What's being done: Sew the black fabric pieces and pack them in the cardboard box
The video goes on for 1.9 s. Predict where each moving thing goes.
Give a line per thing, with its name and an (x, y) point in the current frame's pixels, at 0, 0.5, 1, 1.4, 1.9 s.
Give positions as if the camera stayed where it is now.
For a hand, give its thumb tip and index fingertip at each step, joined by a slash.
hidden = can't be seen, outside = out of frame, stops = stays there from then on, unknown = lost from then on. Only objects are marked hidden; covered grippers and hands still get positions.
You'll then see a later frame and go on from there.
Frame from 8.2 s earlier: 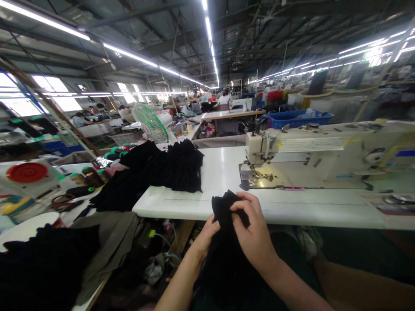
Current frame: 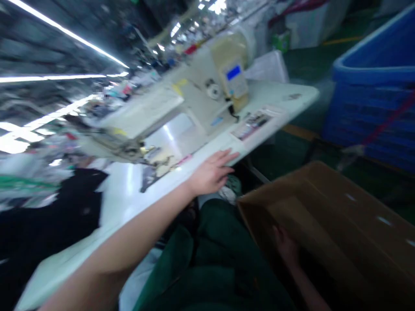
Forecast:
stack of black fabric pieces: (75, 200) (75, 200) (75, 200) (75, 200) (87, 217)
left hand: (227, 178)/(236, 173) (151, 249)/(161, 229) outside (11, 274)/(25, 259) (37, 238)/(44, 244)

